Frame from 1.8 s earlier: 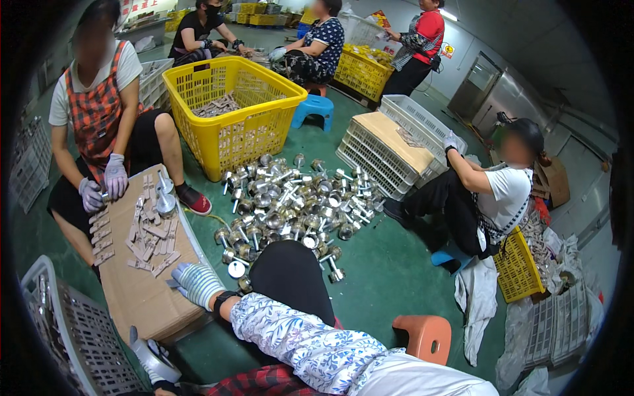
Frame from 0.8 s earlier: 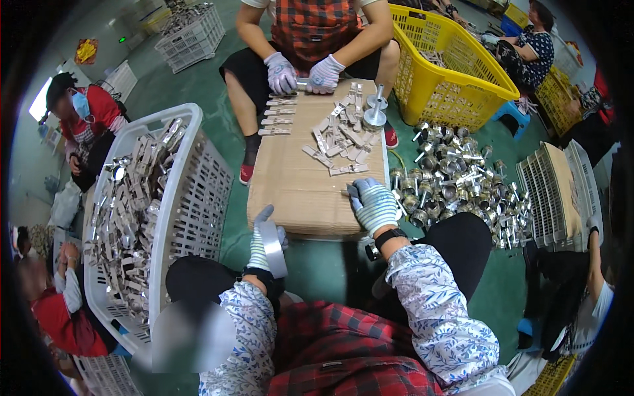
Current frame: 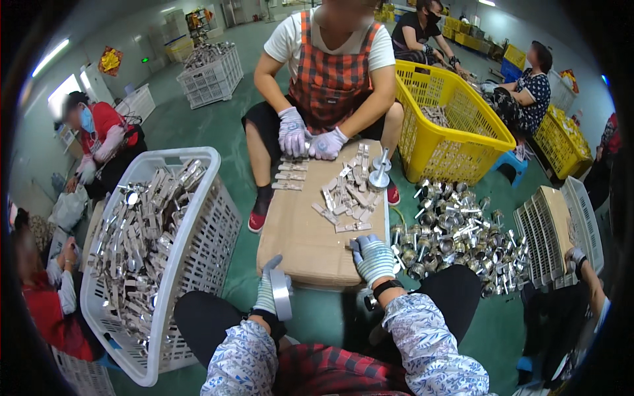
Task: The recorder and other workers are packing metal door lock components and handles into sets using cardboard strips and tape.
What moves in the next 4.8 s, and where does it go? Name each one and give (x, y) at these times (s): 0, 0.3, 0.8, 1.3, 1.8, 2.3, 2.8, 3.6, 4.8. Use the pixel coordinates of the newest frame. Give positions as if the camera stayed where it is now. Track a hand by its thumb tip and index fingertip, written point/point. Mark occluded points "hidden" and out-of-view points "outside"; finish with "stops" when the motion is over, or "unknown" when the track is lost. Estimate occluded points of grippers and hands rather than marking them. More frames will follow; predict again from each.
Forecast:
roll of clear tape: (281, 294) (273, 291) (271, 288) hidden hidden hidden (274, 287) (268, 301) (266, 301)
left hand: (274, 260)/(282, 260) (271, 265)/(274, 256) (269, 258)/(275, 258) (290, 277)/(284, 282) (284, 291)/(269, 263) (288, 280)/(284, 274) (293, 285)/(298, 268) (255, 272)/(275, 266) (282, 294)/(281, 286)
right hand: (355, 249)/(361, 245) (350, 246)/(355, 239) (352, 260)/(347, 243) (350, 272)/(348, 263) (357, 293)/(356, 287) (348, 285)/(347, 284) (373, 286)/(368, 281) (374, 280)/(368, 275) (372, 277)/(368, 274)

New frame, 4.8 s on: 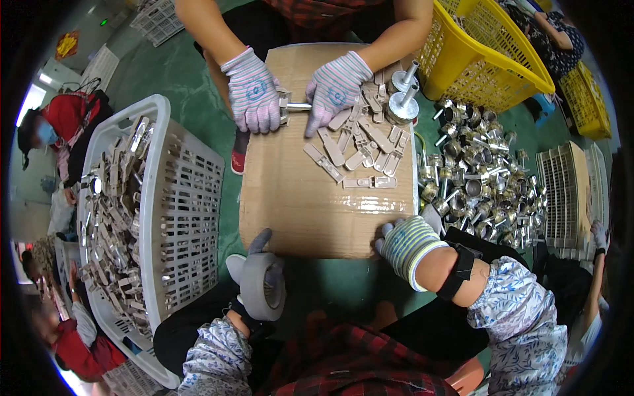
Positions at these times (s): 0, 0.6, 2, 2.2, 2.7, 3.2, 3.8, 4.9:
roll of clear tape: (263, 286) (262, 288) (243, 270) (242, 276) (245, 280) (247, 280) (248, 279) (253, 280)
left hand: (281, 274)/(278, 263) (286, 272)/(285, 271) (271, 256)/(274, 252) (265, 258)/(271, 260) (266, 264)/(272, 258) (267, 264)/(270, 255) (268, 262)/(271, 260) (262, 263)/(268, 248)
right hand: (393, 253)/(386, 245) (376, 257)/(369, 249) (380, 244)/(372, 237) stops

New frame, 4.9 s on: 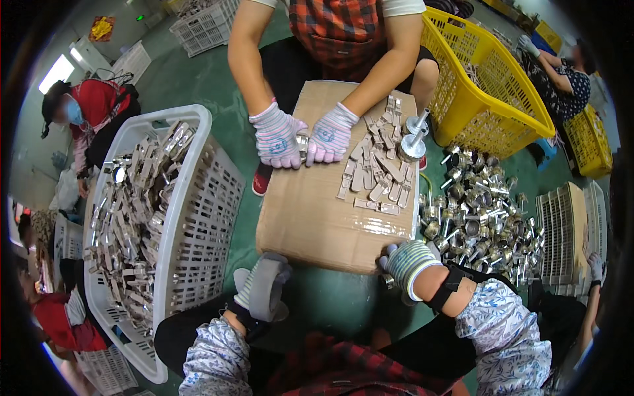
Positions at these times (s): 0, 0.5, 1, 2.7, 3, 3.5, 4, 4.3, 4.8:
roll of clear tape: (266, 287) (266, 286) (265, 286) (278, 286) (290, 282) (292, 282) (255, 283) (245, 260) (266, 277)
left hand: (278, 273)/(284, 261) (283, 274)/(285, 269) (284, 272)/(288, 268) (276, 252)/(282, 254) (287, 254)/(293, 248) (288, 258)/(296, 250) (259, 256)/(272, 250) (250, 246)/(248, 231) (277, 259)/(274, 263)
right hand: (407, 293)/(388, 263) (406, 289)/(388, 263) (394, 268)/(389, 263) (323, 258)/(321, 254) (294, 236)/(299, 231) (297, 240)/(301, 237) (300, 240)/(299, 236) (322, 255)/(316, 248) (354, 268)/(349, 259)

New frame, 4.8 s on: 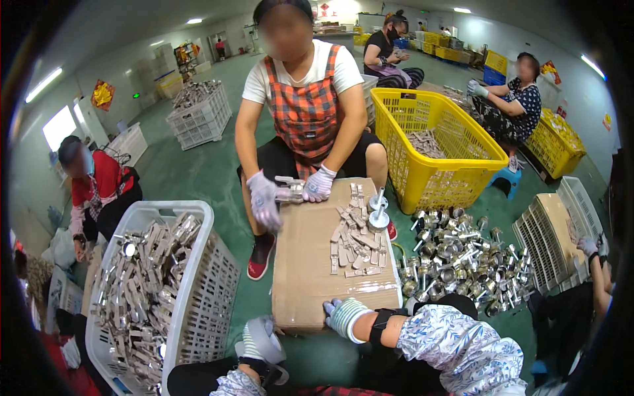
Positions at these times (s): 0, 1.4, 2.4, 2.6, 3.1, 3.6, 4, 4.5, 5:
roll of clear tape: (266, 340) (316, 324) (316, 320) (307, 314) (294, 295) (317, 291) (317, 295) (296, 262) hidden
yellow utility knife: hidden (334, 260) (347, 234) (342, 232) (346, 224) (365, 223) (397, 213) hidden hidden
left hand: (273, 325)/(271, 328) (331, 308)/(331, 288) (335, 301)/(334, 286) (320, 275)/(332, 278) (326, 285)/(331, 269) (348, 271)/(350, 265) (346, 267)/(352, 267) (306, 237)/(303, 233) unknown
right hand: (339, 324)/(334, 318) (318, 265)/(322, 268) (328, 235)/(331, 238) (324, 235)/(328, 240) (330, 220)/(330, 217) (353, 219)/(353, 209) (394, 193)/(395, 188) (340, 230)/(341, 216) (270, 329)/(266, 330)

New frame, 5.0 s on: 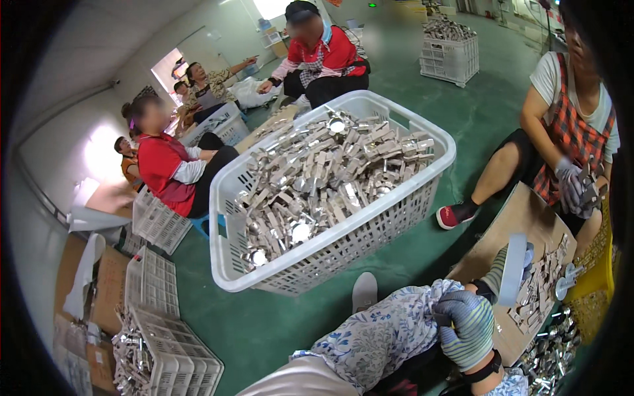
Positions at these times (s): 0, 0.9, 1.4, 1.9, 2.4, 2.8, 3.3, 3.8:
right hand: (445, 315)/(444, 313) (437, 325)/(437, 315) stops

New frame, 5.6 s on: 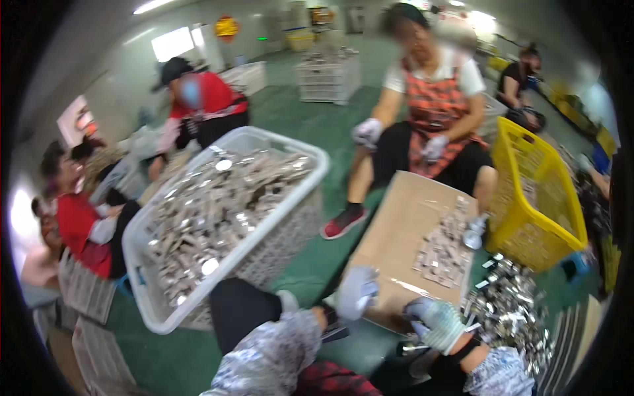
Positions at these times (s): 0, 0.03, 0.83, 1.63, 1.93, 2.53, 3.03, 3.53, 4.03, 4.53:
roll of clear tape: (355, 293) (348, 297) (332, 316) (342, 329) (339, 329) (338, 328) (338, 327) (343, 330) (349, 335) (353, 321)
left hand: (378, 275)/(384, 273) (375, 280)/(379, 277) (347, 303)/(354, 300) (348, 307)/(356, 305) (345, 302)/(355, 304) (343, 304)/(351, 302) (343, 303)/(351, 301) (348, 304)/(355, 306) (347, 305)/(353, 310) (357, 295)/(361, 299)

